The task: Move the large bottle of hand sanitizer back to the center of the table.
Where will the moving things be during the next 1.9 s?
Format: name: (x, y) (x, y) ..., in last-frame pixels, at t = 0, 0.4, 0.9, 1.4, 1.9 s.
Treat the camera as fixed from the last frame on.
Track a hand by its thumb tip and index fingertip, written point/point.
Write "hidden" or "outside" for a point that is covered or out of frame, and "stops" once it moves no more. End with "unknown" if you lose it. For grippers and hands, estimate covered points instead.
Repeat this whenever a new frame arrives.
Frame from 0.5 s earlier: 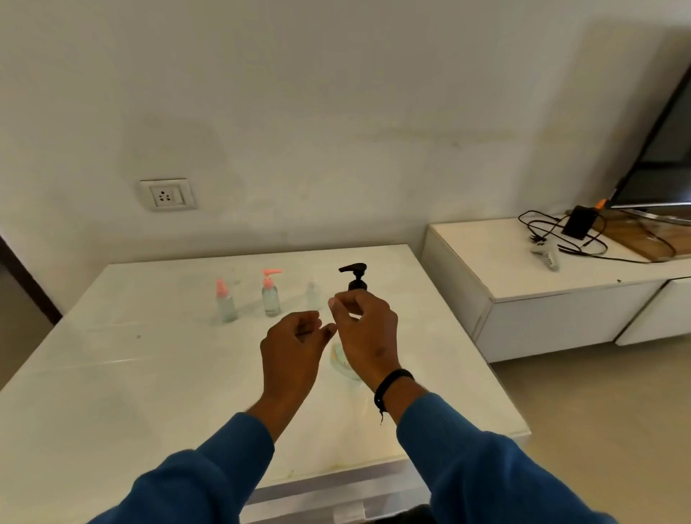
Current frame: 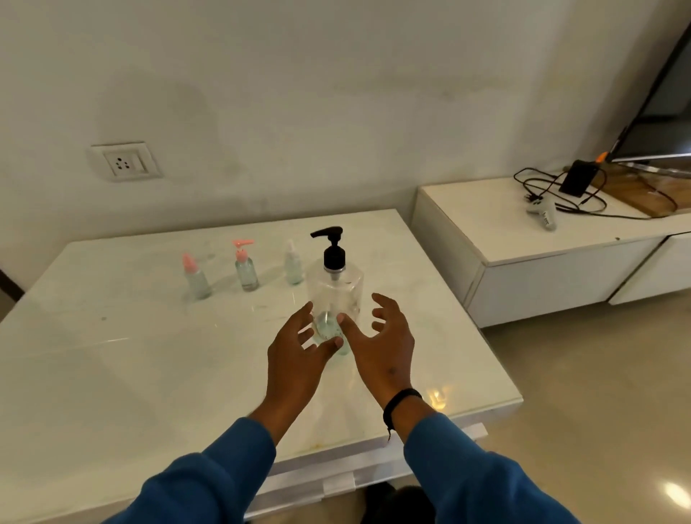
large clear sanitizer bottle with black pump: (335, 294) (333, 290) (343, 251) (342, 230) (341, 229)
left hand: (341, 332)/(311, 300) (337, 325)/(309, 296) (341, 286)/(336, 268) (338, 263)/(337, 255) (338, 261)/(335, 249)
right hand: (340, 313)/(371, 294) (331, 307)/(356, 290) (327, 272)/(352, 258) (327, 251)/(349, 246) (325, 249)/(349, 244)

